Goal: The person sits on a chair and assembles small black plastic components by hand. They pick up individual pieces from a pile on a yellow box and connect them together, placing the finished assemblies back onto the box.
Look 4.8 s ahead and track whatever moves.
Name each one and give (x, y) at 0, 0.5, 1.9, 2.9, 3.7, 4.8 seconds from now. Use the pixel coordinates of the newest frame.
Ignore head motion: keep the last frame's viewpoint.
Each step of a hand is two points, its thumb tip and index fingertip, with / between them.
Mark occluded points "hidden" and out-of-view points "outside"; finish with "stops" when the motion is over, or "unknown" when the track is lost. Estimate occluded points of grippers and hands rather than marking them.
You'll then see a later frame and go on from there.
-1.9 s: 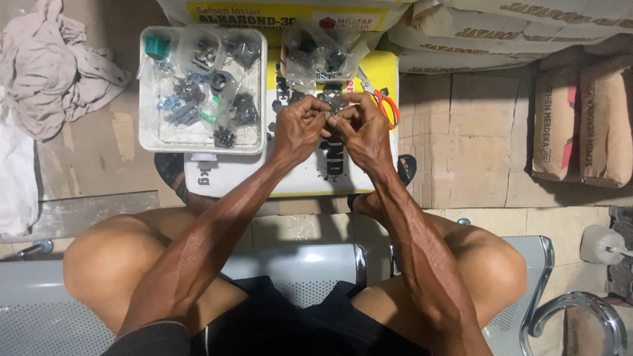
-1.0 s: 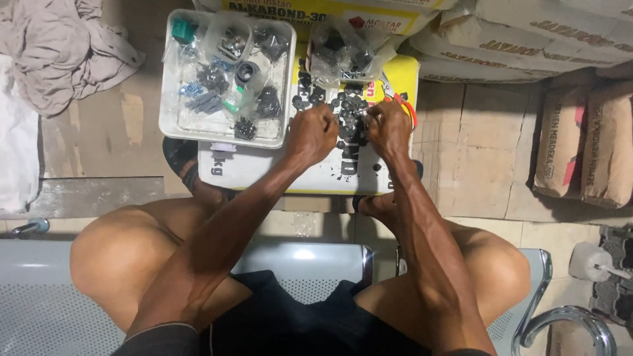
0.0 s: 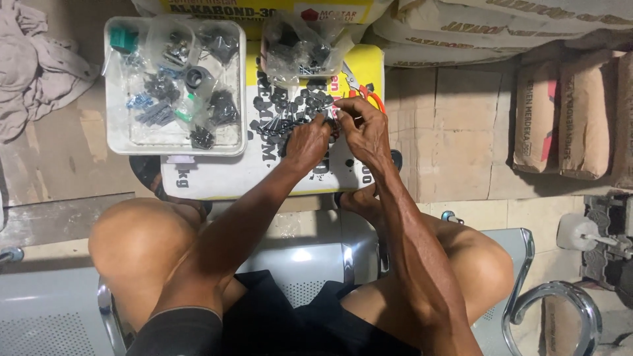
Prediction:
metal pin with black cap: (335, 107) (329, 123) (316, 114) (334, 129) hidden hidden
left hand: (321, 134)/(322, 137) (305, 115)/(310, 113) (307, 111)/(318, 111) (321, 146)/(327, 145) (307, 111)/(311, 108) (308, 117)/(320, 116)
right hand: (339, 114)/(333, 108) (337, 134)/(333, 123) (323, 111)/(319, 105) (339, 131)/(336, 134) (334, 132)/(332, 114) (320, 119)/(320, 111)

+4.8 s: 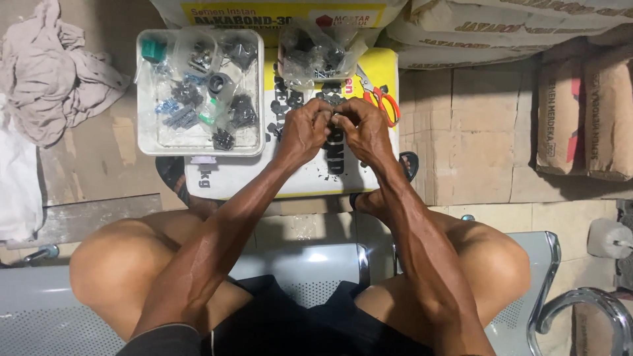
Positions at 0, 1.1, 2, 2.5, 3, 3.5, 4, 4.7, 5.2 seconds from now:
metal pin with black cap: hidden hidden (331, 121) (324, 123) (326, 124) (335, 112) (318, 121) hidden hidden
left hand: (323, 116)/(335, 115) (326, 158)/(329, 155) (312, 117)/(312, 111) (316, 118)/(316, 113) (316, 117)/(320, 113) (329, 110)/(338, 107) (315, 146)/(315, 153) (358, 174)/(363, 169) (360, 159)/(357, 158)
right hand: (335, 118)/(335, 110) (359, 133)/(356, 131) (338, 130)/(333, 120) (334, 129)/(328, 121) (333, 127)/(326, 122) (338, 113)/(337, 103) (317, 126)/(319, 119) (360, 131)/(359, 132) (376, 100)/(374, 92)

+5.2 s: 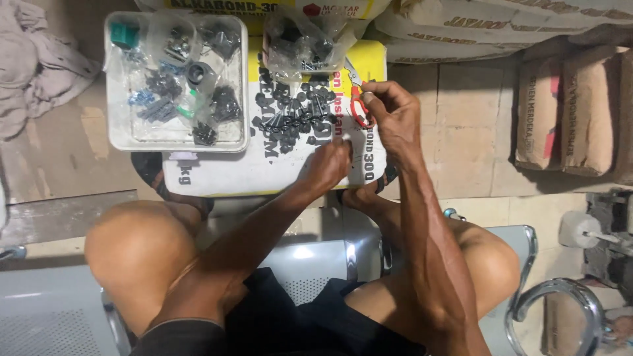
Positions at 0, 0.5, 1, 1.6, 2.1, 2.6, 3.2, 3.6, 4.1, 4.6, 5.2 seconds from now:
metal pin with black cap: (361, 91) (335, 124) (331, 118) (334, 113) (329, 118) (337, 112) (324, 109) hidden hidden hidden hidden
metal pin with black cap: hidden hidden hidden hidden hidden hidden hidden hidden hidden (357, 131) (328, 127)
left hand: (348, 154)/(344, 154) (318, 113)/(320, 108) (320, 113)/(321, 107) (328, 112)/(327, 102) (317, 104)/(318, 100) (332, 111)/(338, 109) (309, 157)/(307, 156) (307, 150)/(308, 146) (311, 144)/(312, 143) (321, 147)/(323, 149) (312, 112)/(313, 105)
right hand: (366, 95)/(364, 86) (344, 134)/(337, 120) (340, 129)/(334, 116) (344, 121)/(339, 109) (338, 125)/(333, 114) (342, 111)/(344, 99) (326, 112)/(320, 106) (360, 131)/(352, 134) (351, 126)/(348, 129) (358, 136)/(353, 126) (338, 135)/(333, 121)

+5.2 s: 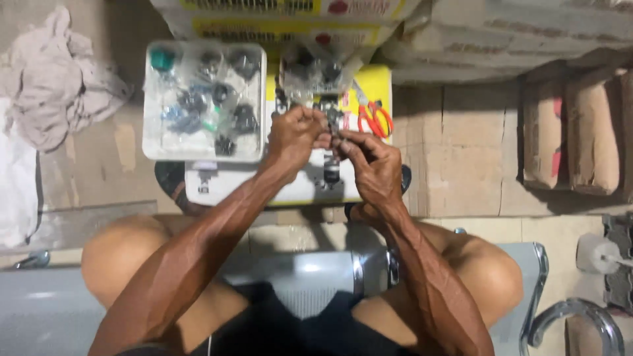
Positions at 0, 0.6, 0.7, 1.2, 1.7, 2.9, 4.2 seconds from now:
metal pin with black cap: hidden hidden hidden hidden hidden (330, 132) (342, 139)
left hand: (322, 123)/(323, 118) (326, 120)/(328, 114) (329, 124)/(333, 120) (328, 127)/(337, 127) (314, 160)/(311, 166) (328, 130)/(328, 133) (334, 139)/(337, 142)
right hand: (345, 143)/(341, 130) (345, 139)/(341, 129) (342, 138)/(338, 128) (344, 128)/(344, 124) (347, 136)/(345, 131) (334, 133)/(330, 129) (344, 165)/(345, 162)

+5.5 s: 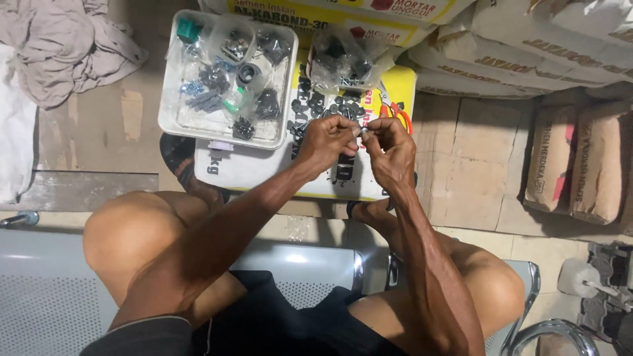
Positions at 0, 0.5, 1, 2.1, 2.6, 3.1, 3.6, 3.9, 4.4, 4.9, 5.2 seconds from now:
metal pin with black cap: (362, 131) (355, 131) (361, 121) (363, 139) (365, 151) (387, 160) (369, 149) (370, 151) (373, 155) (378, 160) (378, 160)
black plastic washer: hidden hidden hidden hidden hidden hidden hidden hidden (359, 121) (381, 127) (378, 131)
left hand: (356, 131)/(356, 128) (351, 128)/(355, 130) (355, 123)/(359, 124) (358, 136)/(361, 139) (359, 148)/(364, 150) (351, 135)/(355, 136) (333, 148)/(334, 150) (333, 150)/(333, 150) (342, 129)/(338, 116) (360, 132)/(363, 131) (364, 129)/(368, 132)
right hand: (368, 135)/(371, 125) (362, 135)/(361, 135) (368, 129)/(364, 123) (363, 148)/(367, 143) (368, 159)/(371, 155) (386, 151)/(391, 148) (367, 155)/(373, 148) (349, 130)/(349, 118) (362, 122)/(362, 118) (383, 132)/(383, 121) (379, 138)/(377, 127)

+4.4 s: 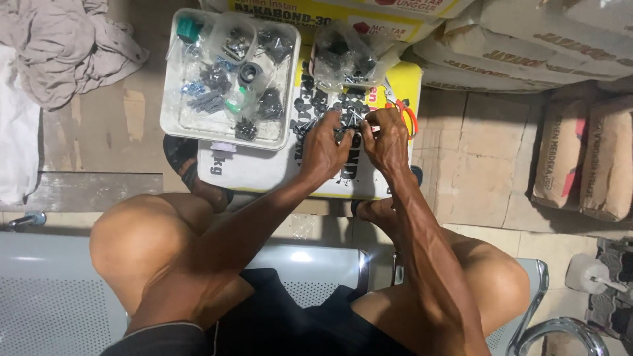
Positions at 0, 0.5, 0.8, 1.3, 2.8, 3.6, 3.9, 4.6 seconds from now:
metal pin with black cap: hidden (375, 131) (377, 134) (378, 134) (377, 151) (383, 159) (387, 163) hidden
black plastic washer: (365, 122) (387, 131) (384, 134) (386, 135) hidden hidden hidden hidden
black plastic washer: hidden hidden hidden hidden hidden (374, 131) (390, 126) (385, 141)
left hand: (347, 131)/(343, 118) (366, 135)/(369, 134) (370, 132)/(374, 134) (366, 135)/(371, 142) (335, 155)/(335, 150) (349, 134)/(354, 111) (370, 128)/(374, 132) (359, 138)/(366, 142)
right hand: (367, 123)/(368, 119) (389, 136)/(389, 124) (386, 141)/(383, 131) (392, 142)/(391, 131) (374, 157)/(375, 157) (371, 134)/(371, 126) (393, 132)/(393, 120) (385, 147)/(382, 138)

